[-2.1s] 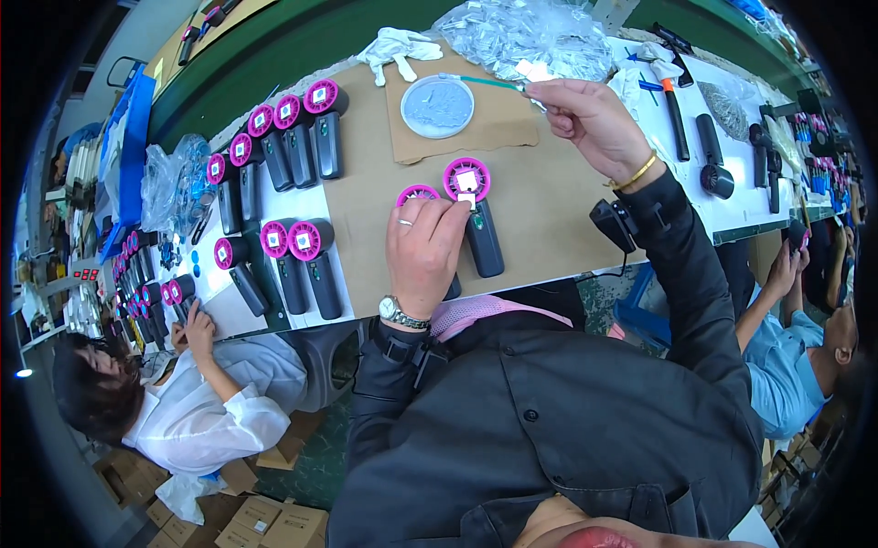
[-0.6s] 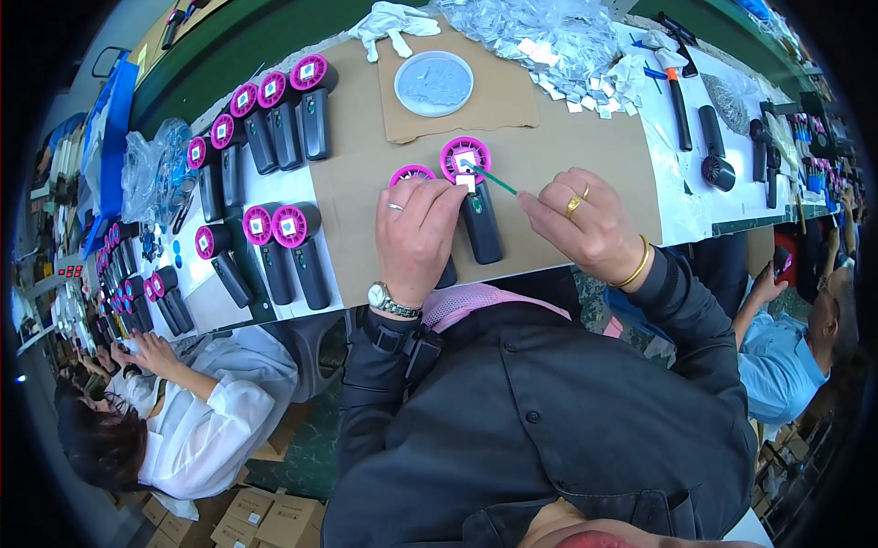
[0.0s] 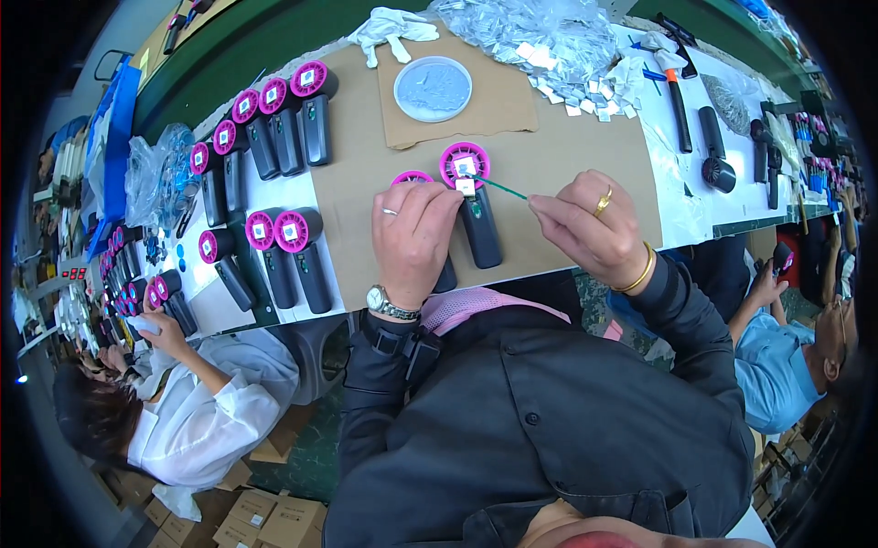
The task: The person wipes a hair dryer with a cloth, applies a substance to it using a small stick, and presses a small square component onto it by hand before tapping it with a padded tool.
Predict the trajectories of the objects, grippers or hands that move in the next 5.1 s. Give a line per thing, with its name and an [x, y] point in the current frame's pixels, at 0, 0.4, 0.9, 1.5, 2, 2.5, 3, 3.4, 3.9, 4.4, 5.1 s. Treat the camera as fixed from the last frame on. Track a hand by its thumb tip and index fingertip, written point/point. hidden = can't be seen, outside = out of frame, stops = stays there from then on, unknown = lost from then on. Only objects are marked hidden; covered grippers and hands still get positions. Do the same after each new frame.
thin green applicator stick: [502, 188] [508, 190] [510, 167] [520, 181] [505, 191] [511, 196] [508, 123] [480, 90] [468, 71] [462, 89] [478, 82]
black hair dryer with pink head: [416, 185] [416, 185] [416, 185] [416, 185] [416, 185] [416, 185] [416, 185] [427, 233] [427, 233] [429, 229] [433, 217]
left hand: [453, 206]/[457, 191] [455, 202]/[454, 190] [470, 201]/[449, 197] [454, 208]/[463, 190] [451, 205]/[457, 186] [453, 202]/[457, 187] [439, 203]/[435, 186] [406, 200]/[396, 182] [417, 215]/[414, 203] [423, 217]/[422, 198] [420, 213]/[427, 192]
right hand: [546, 210]/[541, 200] [551, 207]/[547, 201] [549, 184]/[545, 175] [559, 190]/[555, 181] [563, 217]/[544, 201] [569, 224]/[551, 212] [549, 138]/[551, 132] [511, 94]/[518, 89] [489, 73]/[496, 67] [482, 83]/[483, 86] [503, 76]/[501, 80]

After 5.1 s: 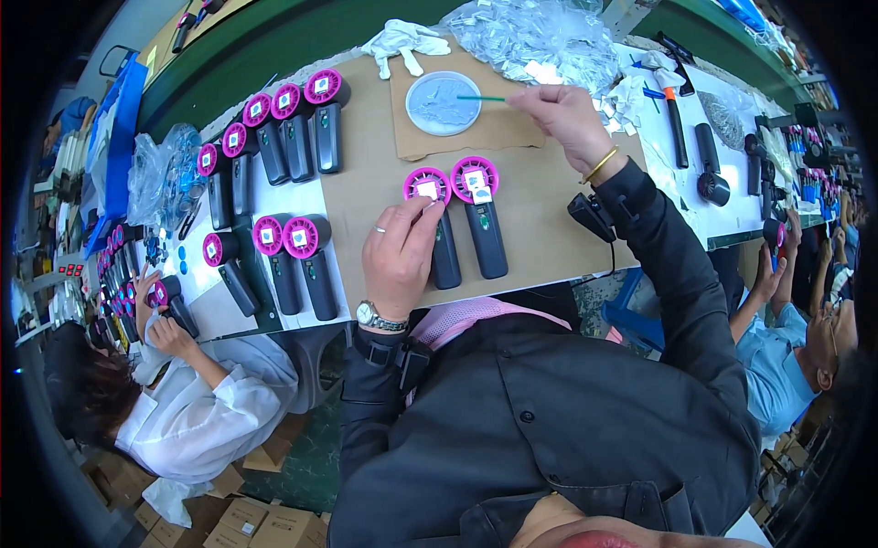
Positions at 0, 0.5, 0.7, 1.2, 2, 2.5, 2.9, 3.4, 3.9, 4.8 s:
thin green applicator stick: [486, 99] [489, 73] [490, 73] [508, 194] [465, 200] [470, 212] [470, 219] [485, 206] [488, 109] [473, 116]
black hair dryer with pink head: [440, 229] [438, 229] [438, 231] [436, 230] [434, 230] [435, 230] [436, 231] [435, 231] [427, 184] [427, 184]
left hand: [428, 225]/[436, 204] [426, 232]/[435, 208] [425, 231]/[433, 209] [429, 231]/[430, 215] [423, 233]/[426, 217] [423, 224]/[421, 215] [425, 223]/[421, 215] [426, 225]/[423, 217] [428, 229]/[419, 223] [453, 223]/[434, 187]
right hand: [511, 94]/[507, 97] [532, 81]/[519, 82] [542, 84]/[525, 85] [512, 200]/[508, 188] [508, 222]/[496, 210] [514, 227]/[504, 213] [531, 242]/[507, 232] [523, 216]/[519, 207] [511, 122]/[506, 109] [575, 130]/[584, 128]

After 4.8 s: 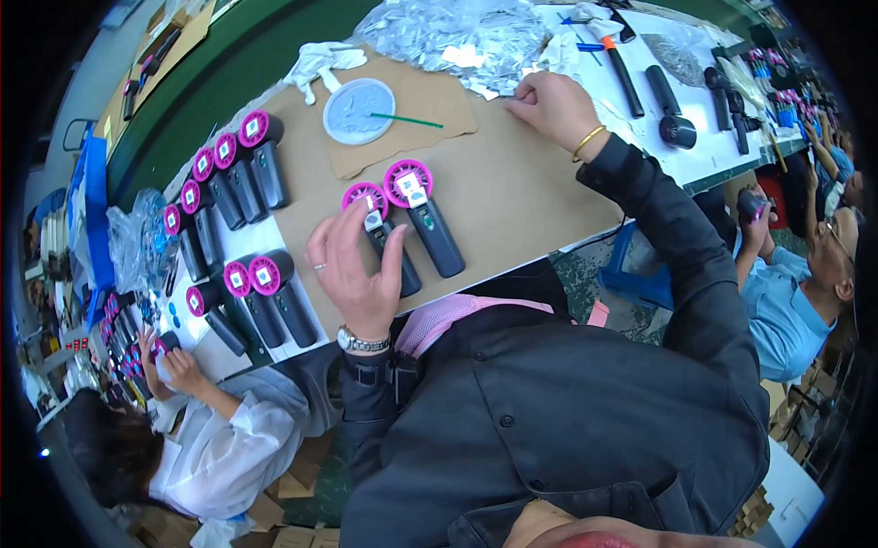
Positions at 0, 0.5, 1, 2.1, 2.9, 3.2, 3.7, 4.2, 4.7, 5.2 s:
black hair dryer with pink head: [425, 218] [431, 224] [436, 232] stops
small square metal plate: hidden [429, 167] [413, 196] stops
small square metal plate: hidden hidden hidden hidden hidden hidden hidden [519, 99] [364, 200] [368, 205]
left hand: [397, 231]/[365, 202] [421, 213]/[382, 159] [427, 217]/[381, 164] [430, 218]/[389, 170] [431, 217]/[394, 172] [429, 218]/[390, 172] [385, 230]/[347, 202] [365, 242]/[329, 223] [385, 235]/[340, 191] [386, 229]/[345, 187]
right hand: [514, 104]/[523, 100] [450, 157]/[439, 150] [421, 186]/[416, 177] [423, 189]/[423, 164] [426, 199]/[423, 165] [421, 195]/[426, 168] [547, 92]/[556, 87] [521, 101]/[528, 95] [370, 189]/[371, 179] [373, 193]/[373, 188]

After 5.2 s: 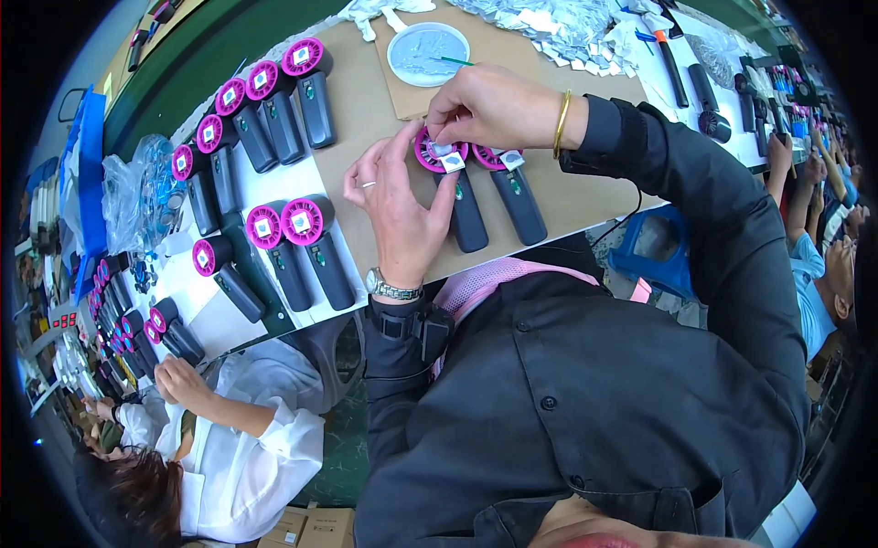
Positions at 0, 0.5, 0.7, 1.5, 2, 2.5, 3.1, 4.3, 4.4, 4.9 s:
cloth-padded hammer with orange and black handle: [664, 47] [664, 47] [664, 47] [659, 44] [656, 43] [694, 89] [620, 162] [625, 156] [610, 149] [614, 143]
left hand: [452, 178]/[419, 124] [451, 177]/[413, 126] [451, 176]/[413, 125] [438, 183]/[399, 129] [497, 183]/[466, 116] [525, 176]/[502, 104] [527, 205]/[502, 165] [522, 190]/[497, 174] stops
right hand: [444, 137]/[443, 132] [443, 139]/[455, 127] [441, 137]/[453, 122] [632, 43]/[635, 43] [652, 54]/[662, 50] [703, 116]/[689, 97] [643, 189]/[627, 149] [647, 181]/[622, 152] [648, 176]/[622, 147] [649, 170]/[624, 139]

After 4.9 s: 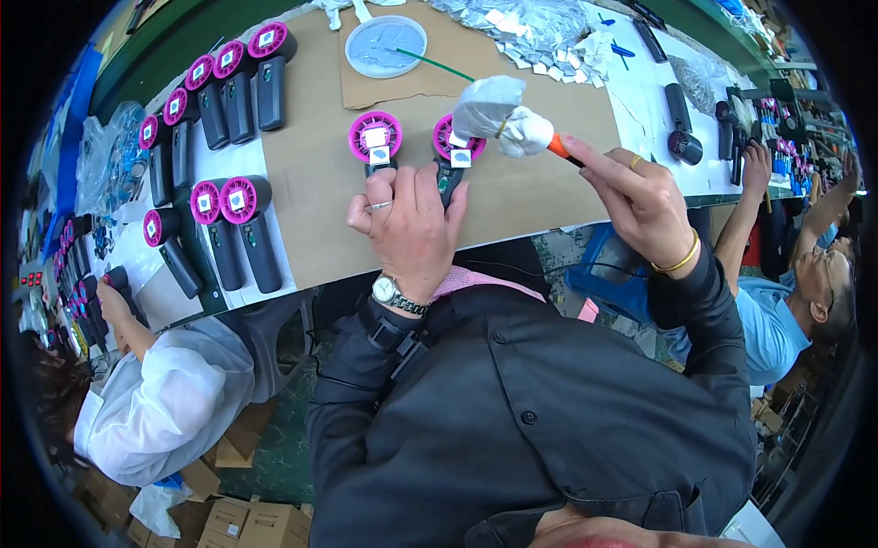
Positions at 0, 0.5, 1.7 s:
cloth-padded hammer with orange and black handle: [561, 145] [577, 146] [587, 162]
right hand: [600, 177]/[572, 141] [606, 178]/[583, 139] [614, 191]/[592, 153]

